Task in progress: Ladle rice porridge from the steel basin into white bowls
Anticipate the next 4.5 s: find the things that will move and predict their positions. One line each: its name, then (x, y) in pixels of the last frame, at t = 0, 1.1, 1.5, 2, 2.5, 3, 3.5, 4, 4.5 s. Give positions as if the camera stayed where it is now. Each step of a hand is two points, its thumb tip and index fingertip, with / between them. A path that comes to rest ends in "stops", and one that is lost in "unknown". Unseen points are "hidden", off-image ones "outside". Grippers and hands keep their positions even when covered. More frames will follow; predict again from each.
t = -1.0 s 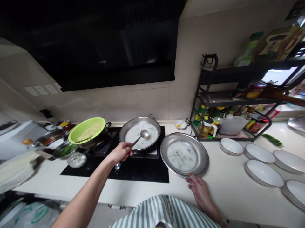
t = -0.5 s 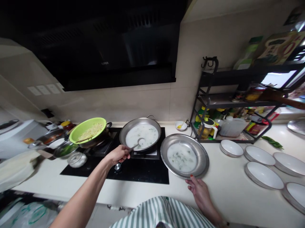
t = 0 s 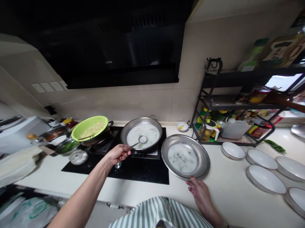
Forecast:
small steel ladle: (139, 142) (159, 145) (171, 153) (165, 142) (133, 144) (142, 143) (145, 140) (152, 141) (171, 154)
left hand: (131, 151)/(131, 149) (146, 156)/(148, 154) (162, 166)/(166, 166) (156, 159)/(160, 153) (124, 155)/(127, 155) (130, 151)/(131, 149) (133, 148)/(135, 147) (141, 151)/(141, 150) (162, 169)/(166, 168)

